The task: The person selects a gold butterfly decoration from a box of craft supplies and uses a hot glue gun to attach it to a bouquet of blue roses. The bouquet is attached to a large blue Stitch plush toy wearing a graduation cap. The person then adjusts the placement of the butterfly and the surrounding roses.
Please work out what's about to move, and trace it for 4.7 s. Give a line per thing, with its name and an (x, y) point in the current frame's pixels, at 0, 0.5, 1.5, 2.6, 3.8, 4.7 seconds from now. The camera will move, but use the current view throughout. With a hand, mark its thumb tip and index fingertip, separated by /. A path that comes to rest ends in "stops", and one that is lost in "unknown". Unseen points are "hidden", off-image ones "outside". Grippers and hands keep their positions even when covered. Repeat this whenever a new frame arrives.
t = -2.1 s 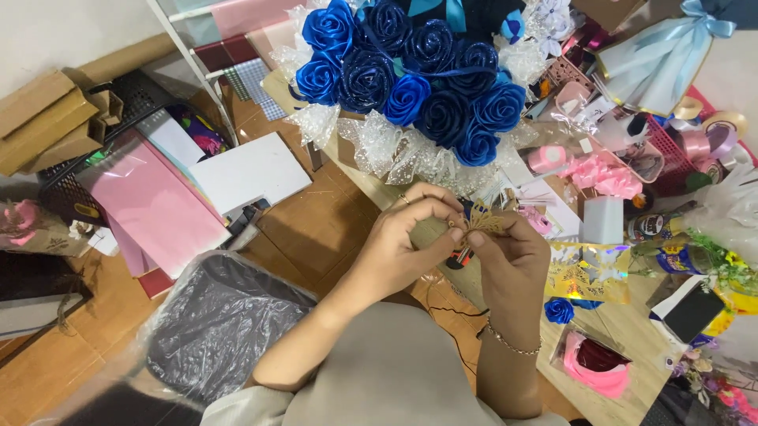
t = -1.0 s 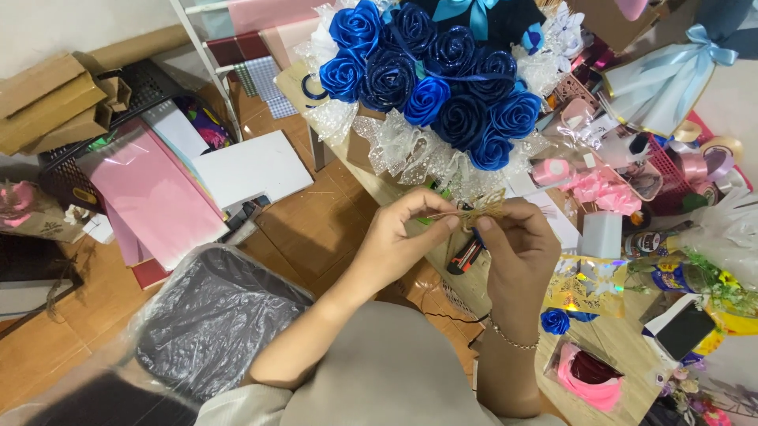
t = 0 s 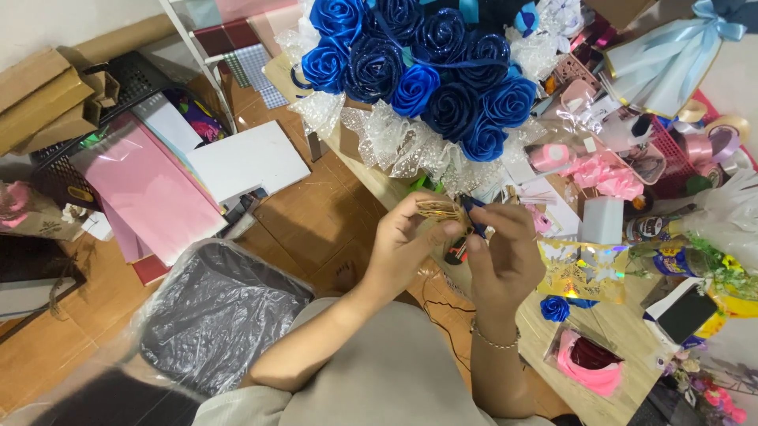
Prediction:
gold butterfly decoration: (441, 211) (498, 231) (514, 210) (559, 214) (572, 219) (575, 218)
pink hot glue gun: (539, 220) (539, 220) (555, 225) (598, 268) (605, 273) (615, 269)
left hand: (464, 227)/(456, 207) (512, 239)/(510, 229) (523, 211)/(514, 219) (559, 226)/(557, 221) (575, 229)/(572, 227) (578, 227)/(574, 228)
right hand: (470, 233)/(474, 213) (507, 245)/(512, 241) (531, 242)/(538, 237) (561, 286)/(562, 279) (572, 288)/(576, 286) (582, 283)/(586, 280)

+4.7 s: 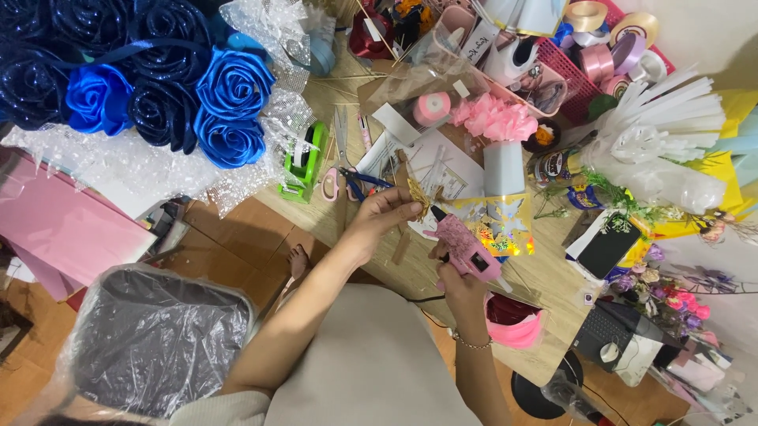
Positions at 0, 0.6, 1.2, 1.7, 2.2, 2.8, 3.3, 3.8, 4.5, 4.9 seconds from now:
gold butterfly decoration: (418, 195) (416, 194) (384, 185) (351, 223) (262, 273) (62, 268) (33, 207) (88, 137) outside outside
pink hot glue gun: (464, 247) (461, 248) (487, 238) (423, 220) (412, 231) stops
left hand: (420, 206)/(421, 206) (421, 202)/(422, 201) (398, 194)/(396, 191) (354, 232)/(353, 230) (262, 276)/(250, 268) (65, 264)/(52, 250) (13, 225)/outside (5, 206)/outside outside outside
right hand: (438, 267)/(442, 262) (437, 272)/(441, 270) (456, 259)/(460, 249) (414, 234)/(419, 232) (398, 224)/(402, 215) (43, 283)/(60, 292) (43, 213)/(71, 220) (99, 142)/(123, 163) outside/(33, 93) outside

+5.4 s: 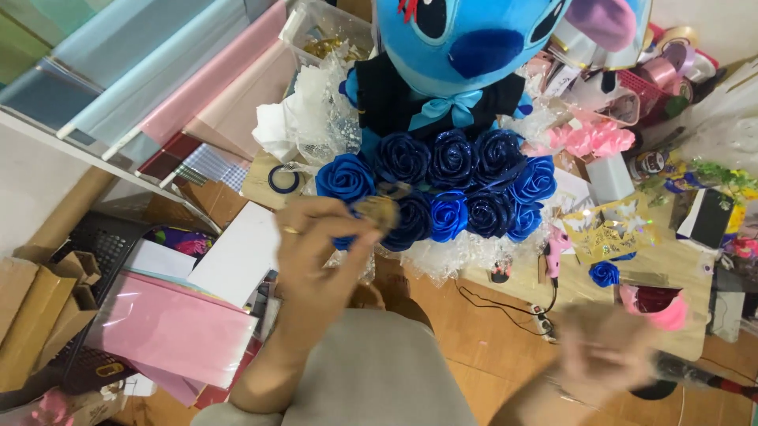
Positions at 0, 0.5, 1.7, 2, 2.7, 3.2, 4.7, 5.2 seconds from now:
gold butterfly decoration: (378, 213) (470, 267) (450, 176) (437, 182) (435, 192) (436, 186) (442, 179) (440, 181)
left hand: (378, 233)/(370, 228) (445, 273)/(438, 273) (403, 202)/(422, 207) (407, 209)/(429, 214) (410, 211)/(428, 216) (419, 214)/(433, 210) (440, 215)/(439, 183) (280, 183)/(282, 162)
right hand: (621, 353)/(625, 352) (474, 311)/(488, 285) (453, 180)/(462, 197) (451, 185)/(458, 200) (453, 196)/(461, 207) (457, 190)/(465, 199) (539, 172)/(539, 179) (584, 176)/(570, 169)

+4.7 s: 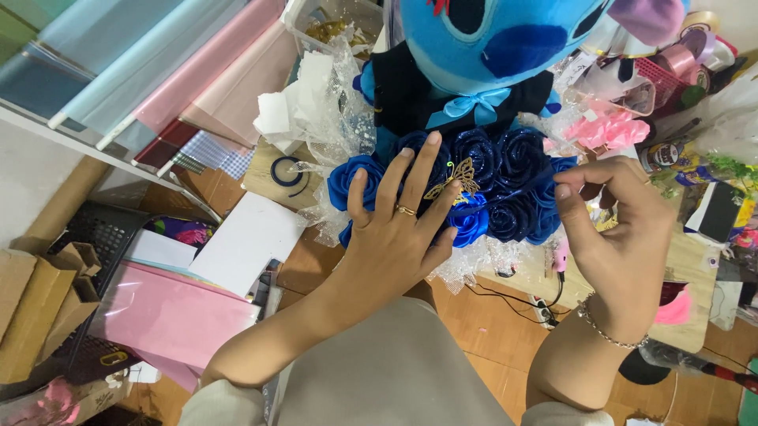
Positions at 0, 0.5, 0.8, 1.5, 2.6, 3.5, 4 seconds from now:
left hand: (454, 221)/(453, 187) (286, 191)/(288, 169) (278, 249)/(277, 224) (353, 327)/(348, 300) (485, 257)/(475, 230) (510, 265)/(484, 227) (472, 266)/(460, 237)
right hand: (562, 179)/(560, 186) (609, 183)/(595, 176) (596, 159)/(582, 162) (464, 175)/(500, 167) (465, 175)/(484, 171) (462, 177)/(477, 170) (469, 179)/(482, 173)

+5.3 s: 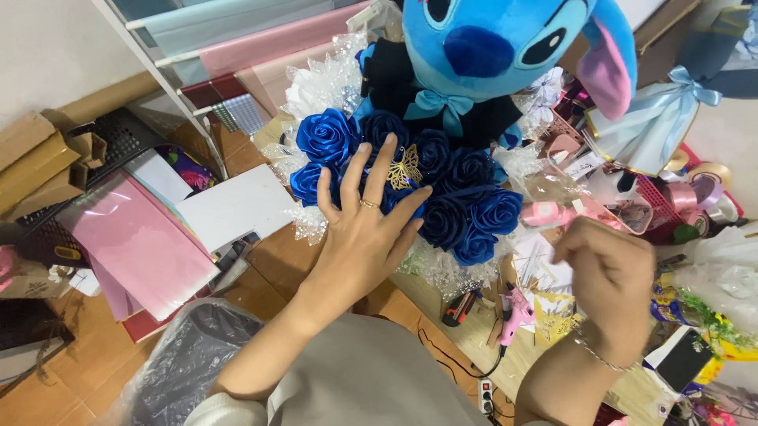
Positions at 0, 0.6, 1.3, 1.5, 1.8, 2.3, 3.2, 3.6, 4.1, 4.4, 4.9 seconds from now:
dark blue ribbon strip: hidden hidden (457, 204) (457, 204) (457, 204) hidden hidden (404, 123) (406, 128) (393, 125) (411, 125)
left hand: (413, 216)/(429, 193) (401, 258)/(418, 247) (307, 232)/(298, 240) (271, 240)/(277, 247) (263, 206)/(263, 189) (245, 136)/(247, 111) (311, 153)/(319, 139) (303, 167)/(311, 153) stops
right hand: (592, 258)/(554, 266) (709, 392)/(695, 380) (684, 374)/(670, 380) (646, 328)/(637, 331) (561, 257)/(561, 249) (447, 203)/(432, 182) (373, 148)/(374, 147) (408, 118)/(414, 127) (403, 115)/(409, 127) (392, 109)/(394, 123) (412, 116)/(411, 109)

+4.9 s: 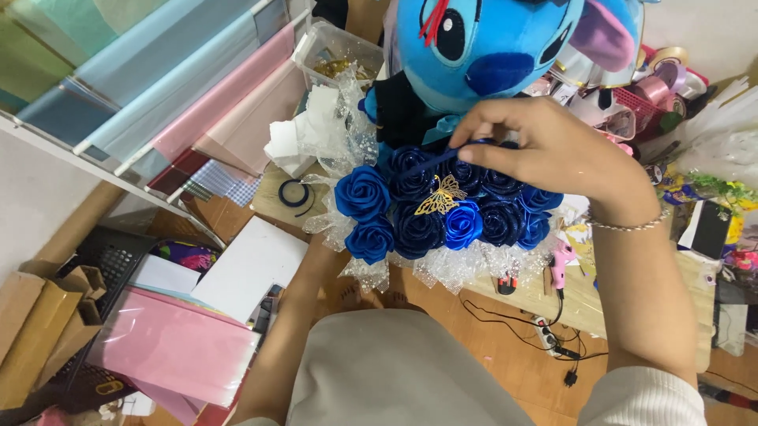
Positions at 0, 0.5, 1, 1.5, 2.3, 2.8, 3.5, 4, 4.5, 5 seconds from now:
dark blue ribbon strip: (444, 159) (443, 160) (469, 165) (468, 149) (468, 149) (468, 149) (468, 149) (468, 149) (468, 149) hidden
left hand: (320, 223)/(316, 203) (334, 206)/(326, 183) (292, 198)/(295, 176) (370, 212)/(373, 177) (333, 195)/(336, 162) (349, 199)/(359, 170) (406, 222)/(409, 214) (398, 221)/(399, 237) (397, 222)/(395, 234) (326, 188)/(350, 185)
right hand: (460, 159)/(451, 150) (454, 151)/(462, 163) (505, 172)/(489, 147) (554, 193)/(550, 145) (484, 233)/(477, 217) (478, 233)/(478, 215) (429, 262)/(439, 227) (423, 258)/(439, 221) (402, 239)/(427, 210) (399, 238)/(429, 221)

